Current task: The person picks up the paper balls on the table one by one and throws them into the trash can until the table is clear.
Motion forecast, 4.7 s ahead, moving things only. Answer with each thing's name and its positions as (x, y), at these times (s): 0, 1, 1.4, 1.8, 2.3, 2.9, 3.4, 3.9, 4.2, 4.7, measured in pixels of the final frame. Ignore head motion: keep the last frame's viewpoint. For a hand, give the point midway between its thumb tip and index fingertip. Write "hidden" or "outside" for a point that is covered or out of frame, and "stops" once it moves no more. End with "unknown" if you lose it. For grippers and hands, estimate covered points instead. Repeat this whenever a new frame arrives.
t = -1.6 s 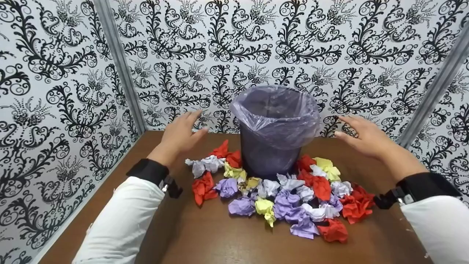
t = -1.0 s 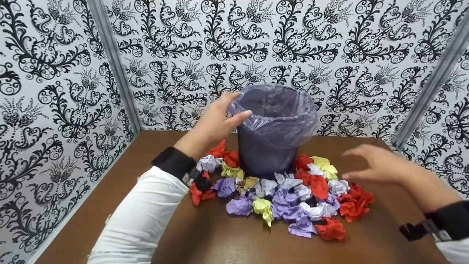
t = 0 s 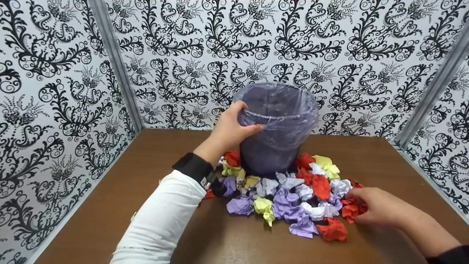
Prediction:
red crumpled paper ball: (352, 210) (353, 210) (361, 200) (365, 176) (357, 121) (318, 80) (291, 90) (278, 96) (276, 100) (275, 103)
right hand: (352, 211) (358, 213) (363, 205) (369, 178) (364, 124) (322, 84) (295, 91) (285, 98) (283, 101) (280, 103)

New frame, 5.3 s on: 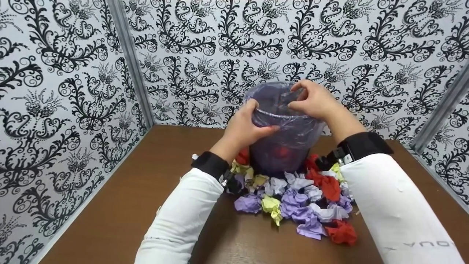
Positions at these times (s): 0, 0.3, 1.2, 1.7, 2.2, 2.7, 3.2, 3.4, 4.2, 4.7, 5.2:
red crumpled paper ball: (372, 199) (372, 199) (372, 199) (372, 199) (370, 198) (367, 198) (370, 198) (370, 197) (374, 190) (376, 179) (377, 173)
right hand: (292, 100) (297, 94) (359, 159) (367, 184) (373, 195) (370, 201) (371, 203) (372, 203) (376, 194) (378, 184) (379, 178)

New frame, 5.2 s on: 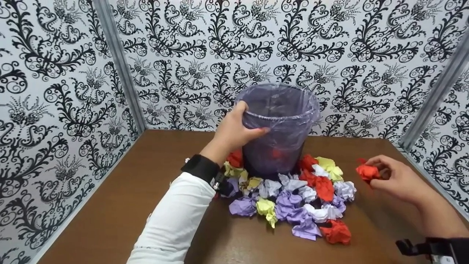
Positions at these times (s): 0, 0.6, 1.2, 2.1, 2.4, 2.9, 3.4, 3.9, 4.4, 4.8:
red crumpled paper ball: (367, 172) (362, 167) (359, 140) (325, 76) (302, 76) (286, 83) (275, 98) (274, 105) (274, 105) hidden
right hand: (370, 176) (364, 173) (361, 145) (325, 80) (302, 80) (287, 88) (279, 102) (278, 109) stops

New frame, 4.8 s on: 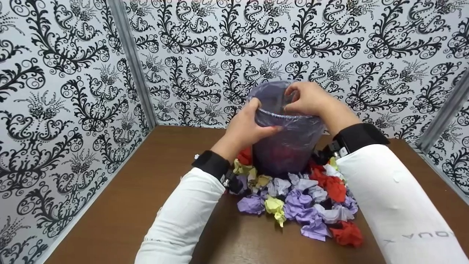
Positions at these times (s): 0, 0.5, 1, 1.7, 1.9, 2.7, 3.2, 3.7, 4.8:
white crumpled paper ball: (356, 192) (356, 192) (356, 192) (356, 192) (356, 192) (355, 190) (358, 188) (366, 182) (372, 170)
right hand: (288, 104) (303, 90) (343, 114) (358, 176) (359, 188) (357, 194) (361, 191) (368, 185) (376, 172)

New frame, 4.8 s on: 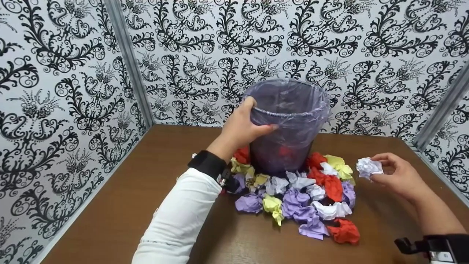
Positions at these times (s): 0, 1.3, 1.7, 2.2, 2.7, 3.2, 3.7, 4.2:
white crumpled paper ball: (369, 168) (367, 148) (369, 120) (359, 72) (324, 55) (293, 78) (284, 105) hidden
right hand: (374, 170) (373, 151) (373, 123) (363, 78) (326, 59) (296, 80) (288, 106) (297, 97)

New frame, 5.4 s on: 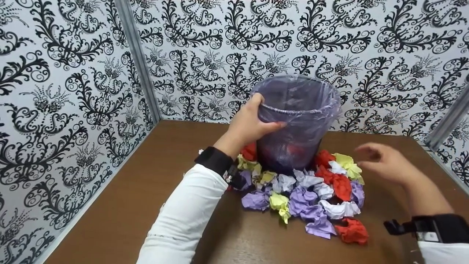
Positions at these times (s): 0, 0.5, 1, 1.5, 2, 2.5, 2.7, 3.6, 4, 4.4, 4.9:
yellow crumpled paper ball: (349, 166) (349, 166) (348, 165) (353, 163) (358, 163) (365, 157) (367, 153) (369, 143) (365, 138) (369, 116) (373, 69)
right hand: (357, 157) (353, 169) (355, 174) (360, 171) (367, 168) (373, 161) (376, 158) (379, 146) (376, 140) (381, 118) (382, 71)

